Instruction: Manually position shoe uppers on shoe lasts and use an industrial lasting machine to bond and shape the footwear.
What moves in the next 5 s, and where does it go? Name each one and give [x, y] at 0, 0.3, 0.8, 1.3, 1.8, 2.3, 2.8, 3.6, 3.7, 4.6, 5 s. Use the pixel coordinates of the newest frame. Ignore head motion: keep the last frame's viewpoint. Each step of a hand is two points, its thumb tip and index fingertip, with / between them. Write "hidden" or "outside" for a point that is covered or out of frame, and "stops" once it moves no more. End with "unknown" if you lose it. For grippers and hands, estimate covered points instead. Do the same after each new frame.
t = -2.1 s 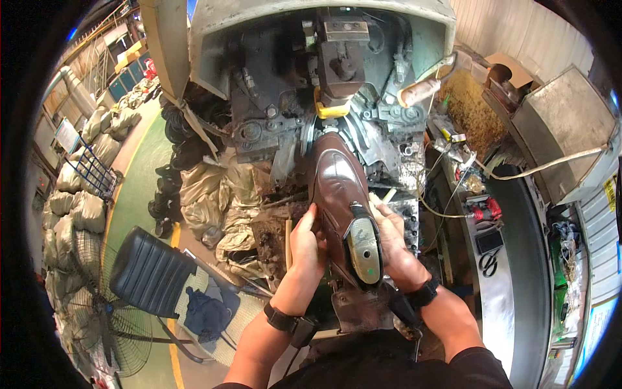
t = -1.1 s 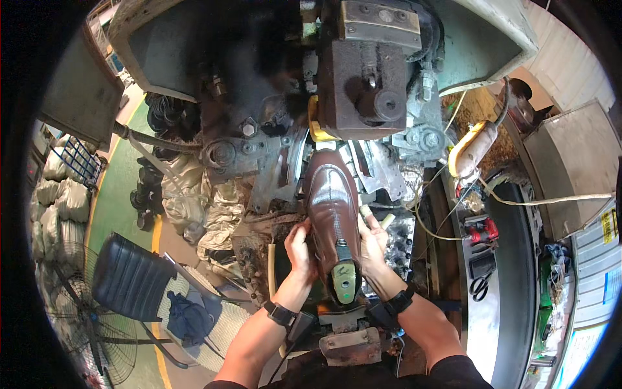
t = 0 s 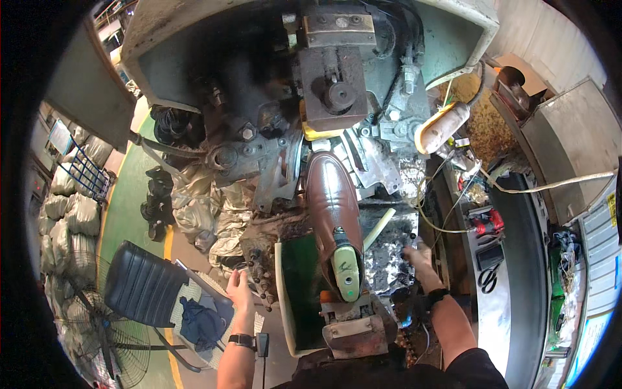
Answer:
brown leather boot on green last: [334, 220] [334, 220] [334, 221] [342, 240] [342, 240] [342, 240] [342, 240] [334, 235] [334, 233] [365, 335] [460, 351]
left hand: [242, 271]/[236, 269] [255, 251]/[247, 240] [368, 261]/[313, 224] [306, 247]/[302, 233] [306, 249]/[304, 242] [322, 224]/[328, 211] [324, 224]/[330, 217] [302, 242]/[313, 240] [300, 242]/[310, 241] [370, 308]/[356, 260] [463, 309]/[461, 297]
right hand: [403, 250]/[410, 241] [432, 255]/[436, 248] [390, 249]/[393, 235] [394, 244]/[392, 235] [393, 244]/[388, 235] [393, 244]/[389, 235] [394, 243]/[393, 237] [342, 280]/[382, 223] [338, 278]/[382, 223] [380, 371]/[427, 339] outside/[482, 373]

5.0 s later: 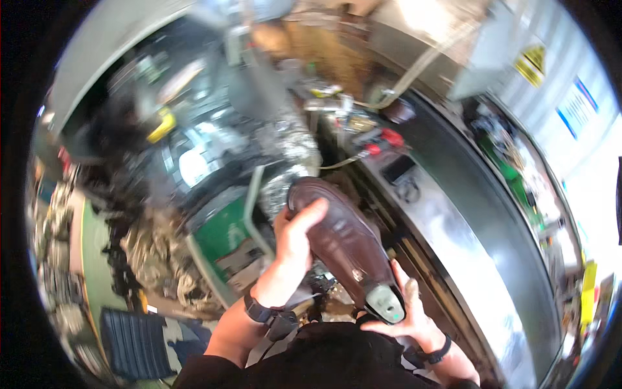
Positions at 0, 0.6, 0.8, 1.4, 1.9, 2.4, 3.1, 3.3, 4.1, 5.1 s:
brown leather boot on green last: [345, 248] [520, 300] [539, 314] stops
brown leather zippered boot upper: hidden [406, 116] [406, 116] [406, 116] [406, 116] [412, 140] [475, 185] [503, 225] [508, 252] [502, 232]
green shoe last: hidden hidden hidden hidden hidden [383, 106] [404, 115] [431, 136] [469, 242] hidden
left hand: [324, 205]/[326, 198] [401, 236]/[396, 237] [399, 224]/[394, 225] [407, 130]/[408, 116] [389, 111]/[383, 101] [376, 117]/[367, 104] [397, 132]/[388, 113] [418, 148]/[427, 131] [481, 236]/[476, 247] [503, 240]/[505, 236]
right hand: [366, 320]/[416, 271] [524, 301]/[519, 302] [477, 275]/[480, 273] [467, 260]/[480, 253] [459, 196]/[462, 209] [432, 154]/[432, 174] [486, 205]/[489, 211] [498, 265]/[498, 266] [504, 301]/[506, 298] [503, 269]/[537, 258]

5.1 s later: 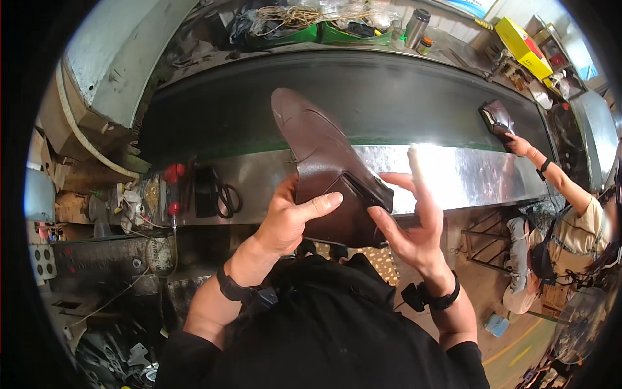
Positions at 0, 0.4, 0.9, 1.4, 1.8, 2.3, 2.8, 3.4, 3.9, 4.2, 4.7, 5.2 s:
brown leather zippered boot upper: [326, 173] [324, 215] [288, 240] [287, 216] [227, 198] [261, 164] [256, 144] [221, 169] [215, 184] [227, 186] [232, 175] [231, 178]
left hand: [333, 191]/[336, 170] [324, 201]/[340, 188] [323, 208]/[350, 202] [300, 184]/[284, 154] [330, 202]/[325, 188] [313, 175]/[309, 170] [259, 151]/[286, 132] [293, 172]/[303, 177] [300, 188]/[313, 183] [285, 173]/[295, 165] [271, 183]/[277, 162] [278, 195]/[282, 173]
right hand: [377, 212]/[419, 158] [376, 220]/[385, 184] [371, 234]/[424, 194] [370, 199]/[380, 165] [349, 195]/[376, 160] [359, 171]/[364, 164] [364, 160]/[383, 126] [328, 192]/[301, 160] [321, 207]/[291, 175] [325, 216]/[301, 193] [336, 183]/[353, 142] [332, 184]/[340, 145]

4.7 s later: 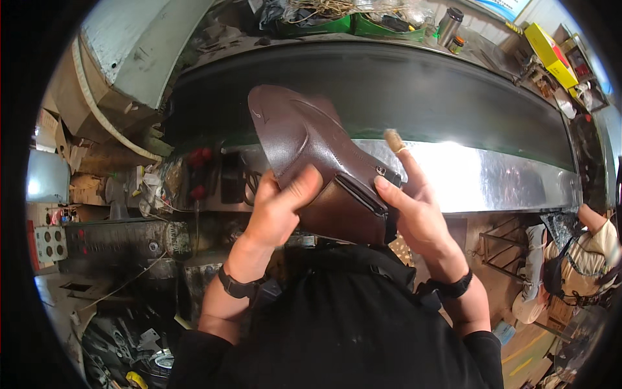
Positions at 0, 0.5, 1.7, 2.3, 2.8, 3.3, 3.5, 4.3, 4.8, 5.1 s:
brown leather zippered boot upper: [321, 165] [309, 167] [361, 192] [353, 199] [250, 289] [194, 350] [190, 343] [197, 334] stops
green shoe last: hidden hidden [389, 237] [390, 242] [317, 331] [225, 369] [214, 360] [227, 352] [232, 355] [231, 356]
left hand: [317, 174]/[322, 152] [323, 187]/[328, 164] [336, 151]/[330, 154] [326, 162]/[316, 163] [180, 314]/[178, 308] outside/[189, 376] [191, 380]/[189, 369] [197, 365]/[194, 357] [196, 359]/[198, 357] [195, 363]/[192, 356]
right hand: [381, 178]/[396, 138] [379, 179]/[385, 140] [389, 249]/[407, 206] [388, 254]/[390, 206] [238, 300]/[224, 276] [186, 361]/[184, 358] [179, 354]/[177, 350] [185, 344]/[182, 337] [177, 340]/[177, 333] [177, 340]/[179, 336]

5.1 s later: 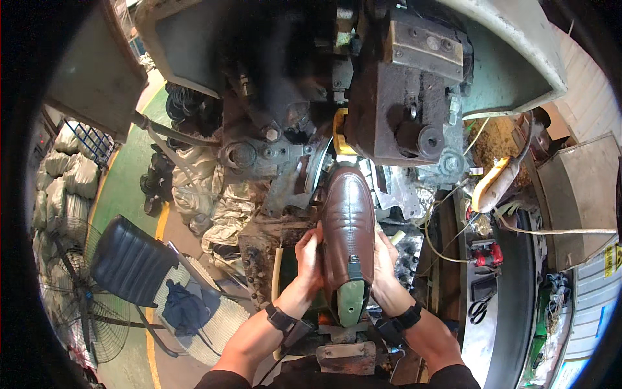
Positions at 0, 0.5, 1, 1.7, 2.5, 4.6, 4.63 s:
brown leather zippered boot upper: [348, 236] [354, 232] [354, 232] [353, 221] [360, 209] [350, 239] [350, 239]
green shoe last: [350, 301] [358, 291] [358, 291] [356, 280] [368, 274] [346, 284] [346, 284]
left hand: [315, 228]/[327, 227] [250, 251]/[248, 250] [254, 282]/[258, 288] [318, 238]/[330, 228] [380, 286]/[339, 244] [366, 265]/[329, 223] [365, 262]/[333, 219]
right hand: [372, 226]/[369, 224] [415, 256]/[425, 248] [431, 280]/[440, 271] [382, 230]/[352, 228] [392, 274]/[394, 259] [391, 272]/[392, 275] [391, 272]/[392, 275]

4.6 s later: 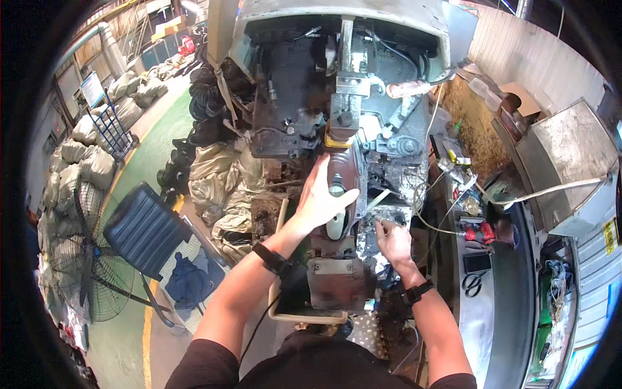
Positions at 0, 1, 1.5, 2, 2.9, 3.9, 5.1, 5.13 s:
brown leather zippered boot upper: [340, 180] [340, 182] [337, 185] [345, 213] [465, 362] outside stops
green shoe last: [335, 212] [335, 213] [340, 213] [390, 225] [468, 365] hidden hidden hidden
brown boot upper with dark lining: [504, 230] [504, 230] [504, 230] [504, 230] [504, 230] [500, 309] [471, 384] [471, 384]
green shoe last: hidden hidden hidden hidden [518, 226] [518, 226] [521, 285] [520, 294]
left hand: [351, 194]/[327, 159] [332, 176]/[318, 160] [282, 197]/[290, 195] [290, 183]/[305, 179] [462, 329]/[461, 324] [523, 296]/[519, 296] [501, 285]/[514, 285] [499, 294]/[512, 296]
right hand: [378, 223]/[380, 229] [383, 222]/[385, 226] [314, 227]/[366, 184] [372, 240]/[386, 213] [483, 387]/[478, 382] [469, 379]/[470, 381] outside outside

